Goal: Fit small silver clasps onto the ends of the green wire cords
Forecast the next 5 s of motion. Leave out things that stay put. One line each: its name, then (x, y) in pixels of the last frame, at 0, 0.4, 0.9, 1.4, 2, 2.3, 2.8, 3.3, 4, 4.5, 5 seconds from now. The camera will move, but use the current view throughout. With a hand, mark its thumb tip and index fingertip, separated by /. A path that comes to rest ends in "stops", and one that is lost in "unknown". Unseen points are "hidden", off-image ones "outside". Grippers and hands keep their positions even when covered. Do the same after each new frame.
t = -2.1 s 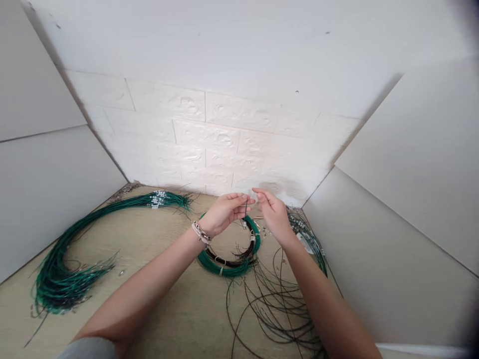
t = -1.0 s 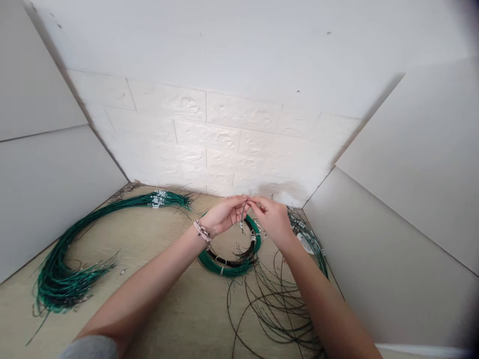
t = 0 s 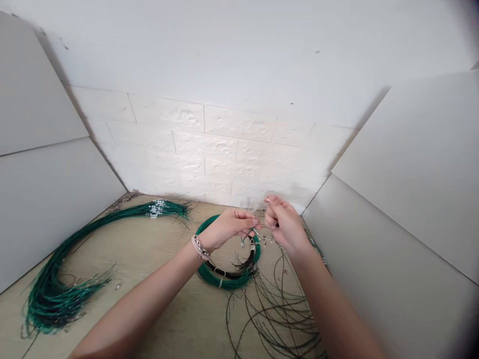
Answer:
thin green wire cord with silver clasps: (257, 226) (256, 218) (253, 214) (252, 213) (251, 212) (251, 213) (251, 213) (254, 212) (244, 219) (243, 215) (246, 211)
left hand: (260, 222)/(261, 227) (260, 218)/(258, 226) (255, 213)/(255, 222) (254, 211)/(253, 220) (253, 210)/(252, 218) (254, 211)/(251, 219) (253, 210)/(249, 220) (256, 210)/(250, 219) (247, 204)/(246, 208) stops
right hand: (270, 196)/(266, 203) (263, 200)/(261, 208) (257, 205)/(260, 216) (255, 204)/(257, 215) (256, 204)/(254, 213) (253, 206)/(251, 213) (253, 206)/(253, 216) (255, 204)/(256, 211) (238, 216)/(236, 216) (243, 213)/(239, 219) (246, 212)/(243, 218)

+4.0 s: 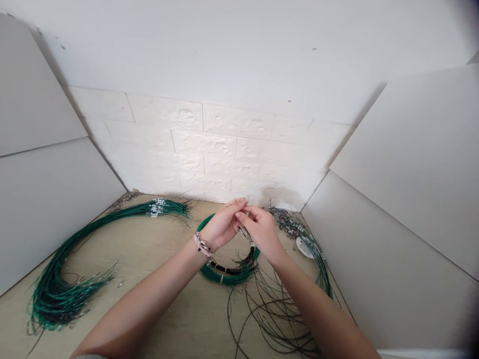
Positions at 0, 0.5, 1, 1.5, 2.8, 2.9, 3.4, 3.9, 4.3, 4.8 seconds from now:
thin green wire cord with silver clasps: (243, 216) (242, 212) (245, 208) (246, 207) (245, 211) (245, 211) (246, 209) (247, 209) stops
right hand: (238, 214)/(236, 214) (243, 211)/(238, 216) (245, 209)/(242, 215) (247, 206)/(247, 209) (245, 209)/(245, 217) (244, 209)/(244, 217) (245, 209)/(246, 217) (247, 209)/(247, 212) (247, 208)/(247, 210) (254, 205)/(255, 210)

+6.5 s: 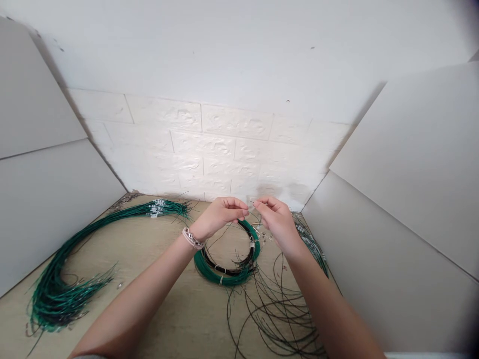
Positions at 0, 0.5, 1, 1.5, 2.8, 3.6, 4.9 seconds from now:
right hand: (255, 204)/(255, 208) (254, 207)/(254, 212) (254, 211)/(255, 217) (254, 212)/(255, 218) (253, 211)/(251, 214) (253, 215)/(253, 218) (254, 217)/(254, 221)

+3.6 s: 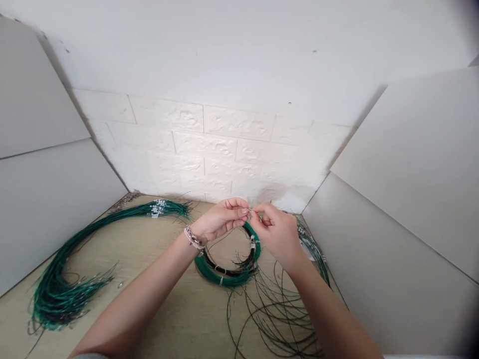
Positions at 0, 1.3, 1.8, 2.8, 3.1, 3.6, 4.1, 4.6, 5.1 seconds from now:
right hand: (254, 215)/(254, 219) (255, 217)/(254, 222) (256, 220)/(257, 226) (257, 217)/(257, 222) (256, 217)/(256, 223) (256, 218)/(256, 224) (254, 218)/(255, 223) (252, 217)/(251, 223) (252, 214)/(244, 215)

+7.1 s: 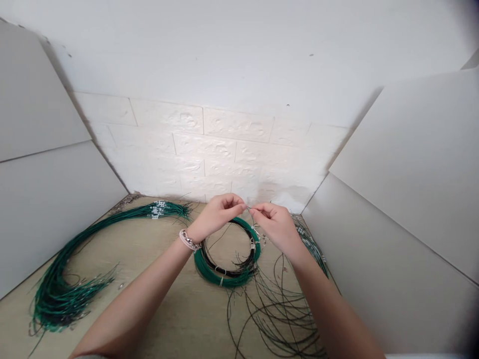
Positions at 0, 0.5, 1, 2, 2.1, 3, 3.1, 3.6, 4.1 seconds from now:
thin green wire cord with silver clasps: (249, 208) (249, 209) (249, 209) (248, 210) (247, 210) (235, 203) (233, 203) (222, 186) (247, 165)
left hand: (246, 206)/(244, 211) (247, 209)/(245, 211) (247, 210)/(246, 212) (248, 208)/(248, 214) (249, 208)/(249, 215) (224, 182)/(225, 191) (221, 180)/(223, 186) (199, 167)/(215, 167) (255, 250)/(257, 257)
right hand: (252, 211)/(248, 216) (253, 210)/(250, 215) (252, 211)/(249, 215) (250, 213)/(247, 211) (249, 213)/(247, 211) (238, 220)/(236, 217) (236, 221)/(234, 219) (221, 189)/(220, 196) (242, 160)/(243, 168)

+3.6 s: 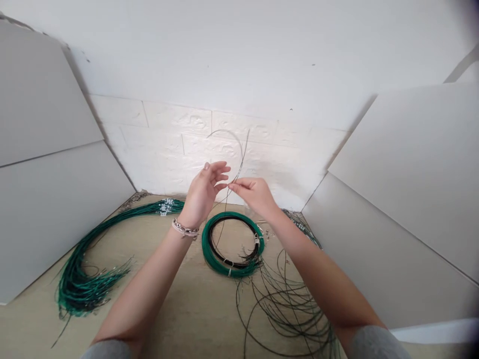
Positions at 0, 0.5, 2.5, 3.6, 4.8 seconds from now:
thin green wire cord with silver clasps: (231, 183) (254, 164) (293, 265) (333, 260) (319, 253)
left hand: (212, 165)/(226, 165) (260, 243)/(262, 249) (302, 234)/(303, 245) (295, 204)/(298, 206) (244, 226)/(241, 226)
right hand: (230, 186)/(228, 192) (253, 159)/(252, 166) (290, 275)/(309, 287) (330, 299)/(333, 314) (254, 233)/(254, 232)

